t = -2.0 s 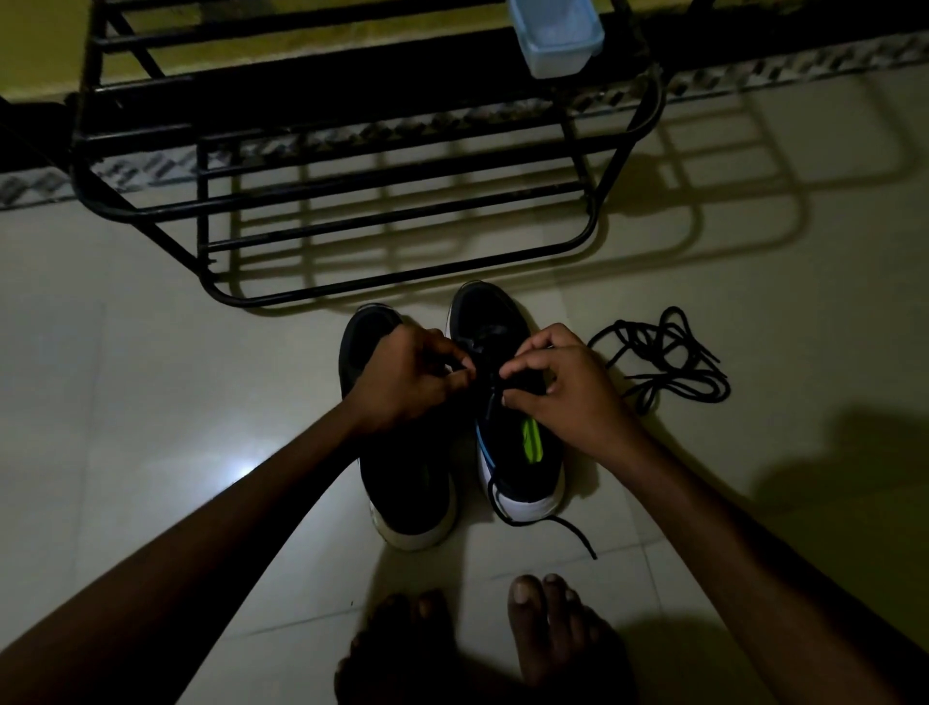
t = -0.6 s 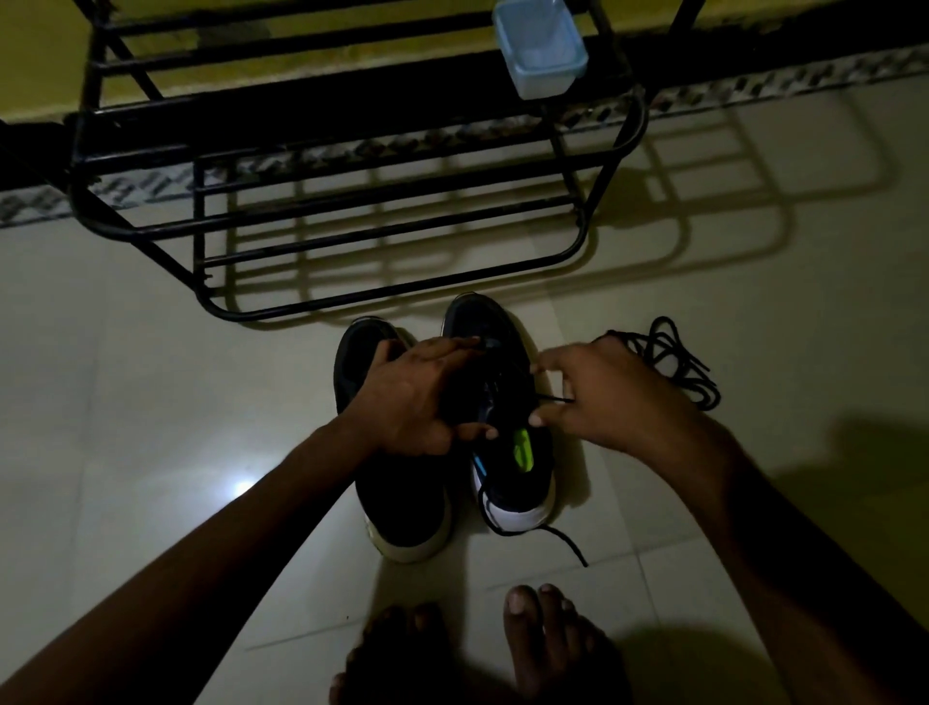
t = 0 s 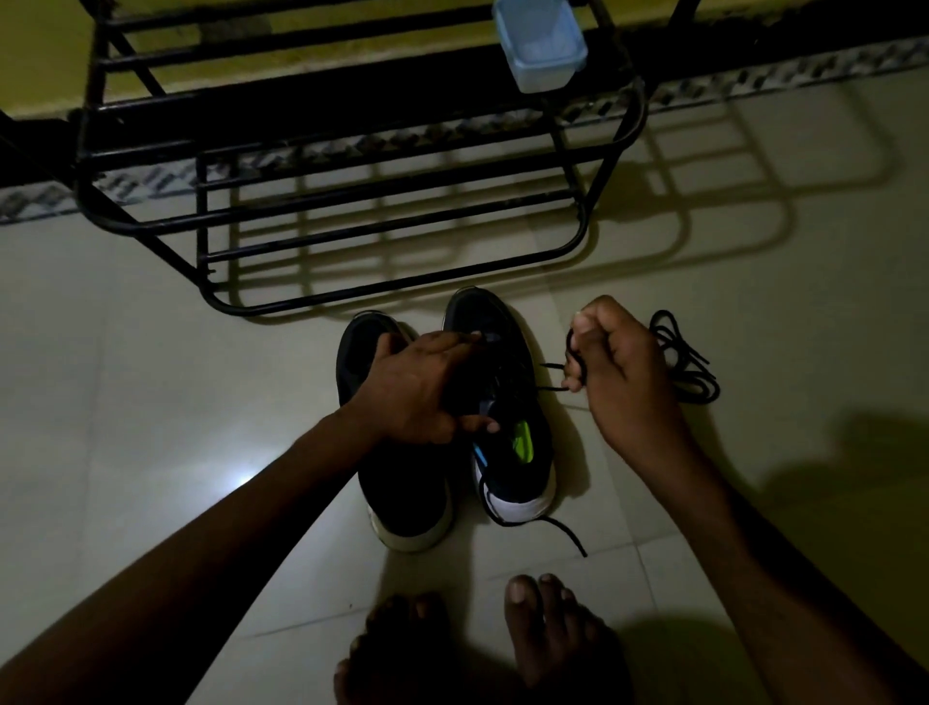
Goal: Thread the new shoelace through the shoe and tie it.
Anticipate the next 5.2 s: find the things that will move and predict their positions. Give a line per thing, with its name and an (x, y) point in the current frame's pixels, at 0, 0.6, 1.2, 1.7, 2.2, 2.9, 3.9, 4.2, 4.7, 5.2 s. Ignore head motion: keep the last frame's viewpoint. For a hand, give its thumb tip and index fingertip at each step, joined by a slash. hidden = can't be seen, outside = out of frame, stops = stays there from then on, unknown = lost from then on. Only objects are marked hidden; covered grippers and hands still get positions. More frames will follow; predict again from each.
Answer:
black shoelace: (559, 375) (504, 445) (477, 452) (538, 382) (531, 358) (523, 345) (513, 362) (511, 366) (510, 367) (507, 378)
left hand: (494, 426)/(488, 340) (444, 447)/(460, 442) (414, 482)/(449, 482) (496, 398)/(506, 326) (445, 309)/(450, 325) (493, 389)/(505, 389) (500, 387)/(501, 387) (497, 385)/(504, 386) (495, 383)/(505, 384) (488, 387)/(494, 387)
right hand: (579, 313)/(573, 348) (532, 419)/(541, 446) (495, 442)/(505, 426) (534, 324)/(537, 323) (581, 385)/(576, 398) (536, 365)/(533, 341) (516, 369)/(518, 345) (511, 375)/(521, 362) (508, 376)/(511, 368) (518, 418)/(522, 374)

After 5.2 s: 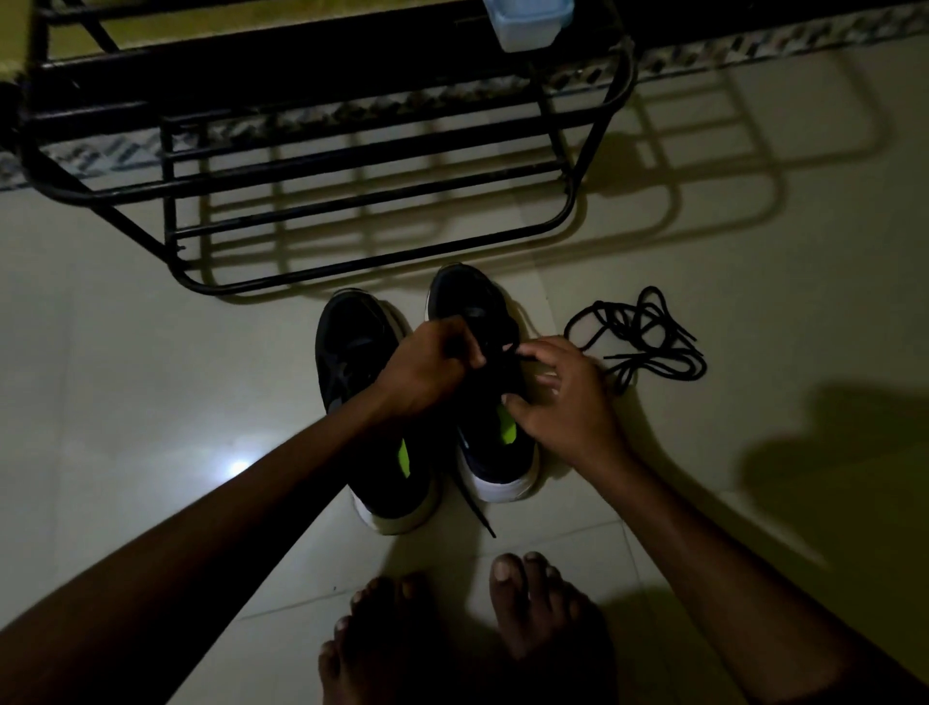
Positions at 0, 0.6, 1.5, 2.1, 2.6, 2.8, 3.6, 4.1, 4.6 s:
black shoelace: (491, 356) (468, 384) (480, 394) (473, 394) (464, 375) (463, 346) (457, 326) (480, 307) (512, 328)
left hand: (471, 365)/(477, 365) (440, 377)/(424, 371) (494, 455)/(502, 456) (458, 412)/(459, 368) (439, 372)/(445, 363) (445, 336)/(444, 327) (440, 287)/(446, 291) (466, 251)/(478, 246) (458, 359)/(467, 359)
right hand: (503, 397)/(506, 352) (514, 400)/(517, 359) (512, 383)/(500, 371) (535, 407)/(504, 411) (524, 393)/(510, 379) (492, 370)/(479, 357) (472, 362)/(468, 338) (489, 335)/(492, 351) (539, 334)/(541, 324)

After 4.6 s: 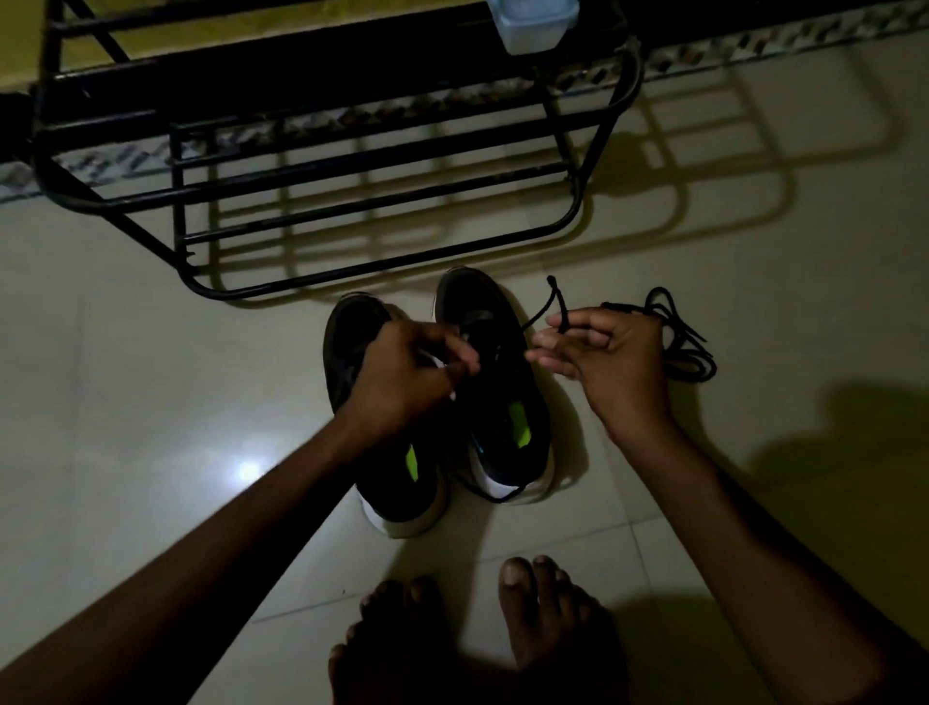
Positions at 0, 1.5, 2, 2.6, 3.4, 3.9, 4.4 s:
black shoelace: (520, 331) (523, 339) (523, 345) (515, 356) (478, 378) (504, 397) (539, 410)
left hand: (465, 363)/(474, 362) (493, 378)/(498, 380) (494, 375)/(501, 379) (500, 374)/(502, 371) (462, 363)/(442, 400) (508, 430)/(518, 428) (518, 416)/(482, 405)
right hand: (547, 336)/(549, 327) (515, 359)/(524, 351) (512, 353)/(525, 349) (507, 368)/(522, 370) (538, 400)/(532, 366) (525, 406)/(509, 373) (564, 409)/(552, 403)

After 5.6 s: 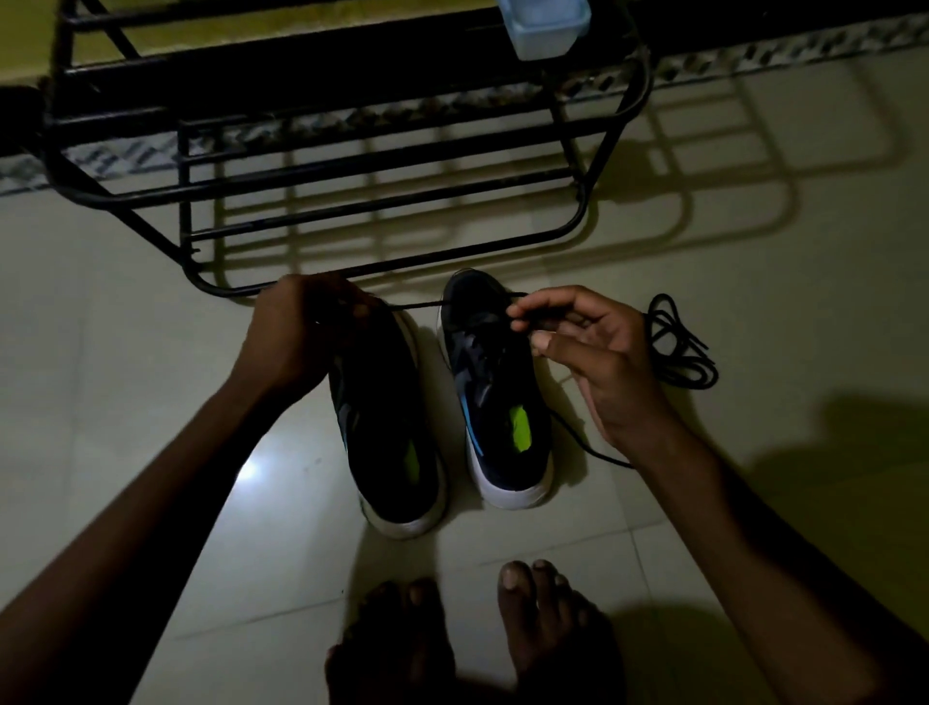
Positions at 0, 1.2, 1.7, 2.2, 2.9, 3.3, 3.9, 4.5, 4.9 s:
black shoelace: (491, 323) (483, 360) (487, 360) (487, 364) (486, 367) (503, 357) (524, 389) (542, 416) (539, 421)
left hand: (355, 313)/(376, 307) (461, 365)/(457, 364) (473, 361)/(472, 350) (478, 364)/(470, 358) (491, 381)/(478, 366) (484, 375)/(485, 367) (488, 380)/(480, 358) (500, 407)/(505, 392) (472, 431)/(501, 414)
right hand: (537, 339)/(523, 310) (494, 394)/(497, 376) (496, 390)/(490, 378) (496, 391)/(491, 384) (500, 387)/(496, 381) (544, 359)/(542, 365) (531, 390)/(527, 407) (576, 397)/(563, 405) (569, 438)/(564, 438)

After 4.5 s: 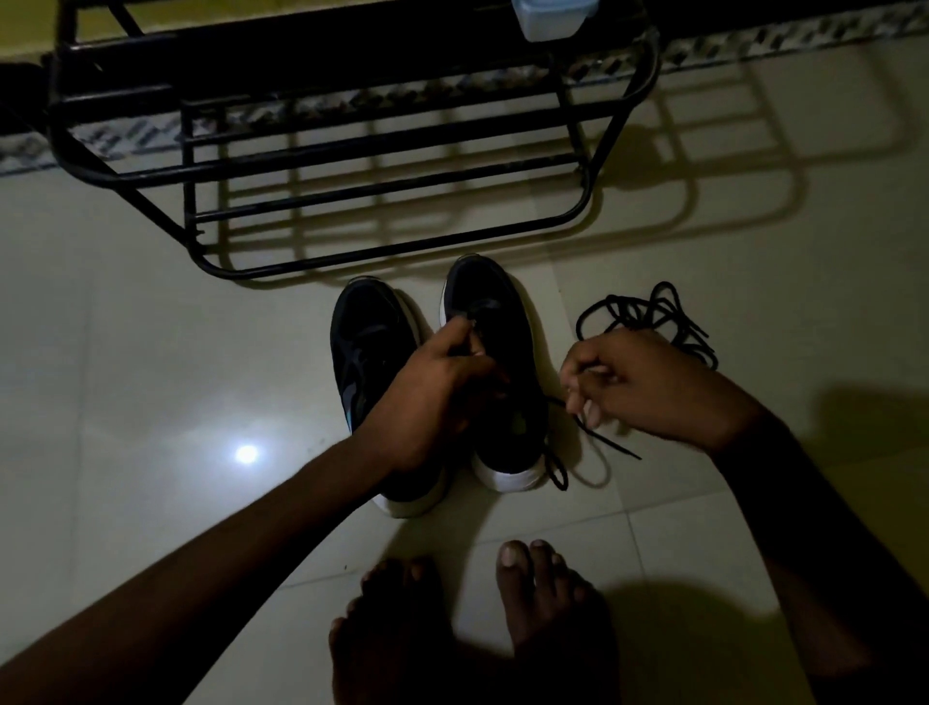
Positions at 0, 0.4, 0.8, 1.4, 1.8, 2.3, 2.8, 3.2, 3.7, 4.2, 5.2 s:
black shoelace: (543, 400) (539, 405) (520, 401) (493, 382) (532, 360) (513, 335) (517, 340) (521, 339) (516, 340) (500, 349) (499, 359)
left hand: (501, 390)/(506, 375) (474, 413)/(503, 397) (518, 366)/(510, 366) (450, 347)/(454, 359) (504, 347)/(508, 356) (497, 337)/(483, 319) (501, 360)/(484, 353) (509, 355)/(488, 350) (505, 360)/(486, 356) (451, 321)/(456, 313) (474, 374)/(470, 374)
right hand: (576, 381)/(563, 389) (568, 422)/(563, 421) (513, 432)/(513, 452) (509, 422)/(516, 414) (546, 352)/(547, 363) (527, 316)/(527, 324) (533, 324)/(533, 332) (536, 324)/(534, 330) (535, 327)/(532, 333) (547, 352)/(552, 363) (538, 364)/(543, 368)

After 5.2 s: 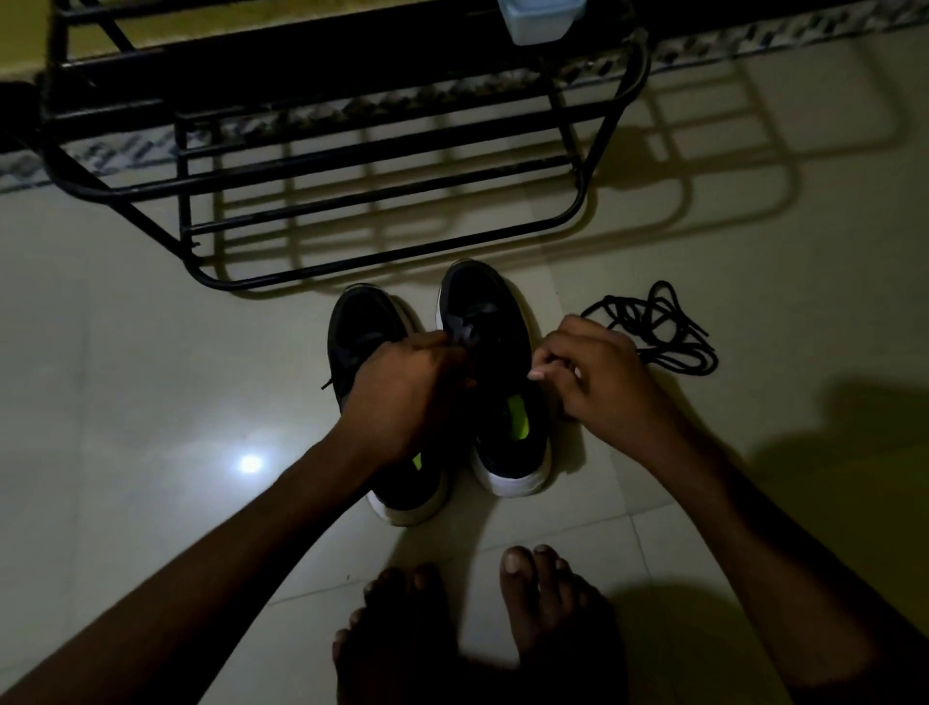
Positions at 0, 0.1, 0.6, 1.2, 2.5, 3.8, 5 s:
black shoelace: (496, 363) (496, 362) (508, 346) (502, 356) (496, 363) (512, 346) (501, 347)
left hand: (471, 379)/(468, 379) (469, 383)/(460, 380) (485, 328)/(486, 365) (494, 378)/(491, 369) (456, 371)/(459, 361) (518, 314)/(506, 332) (480, 348)/(487, 331)
right hand: (537, 367)/(541, 371) (546, 361)/(545, 371) (537, 349)/(540, 365) (512, 357)/(505, 342) (548, 365)/(536, 355) (542, 341)/(524, 329) (515, 347)/(517, 335)

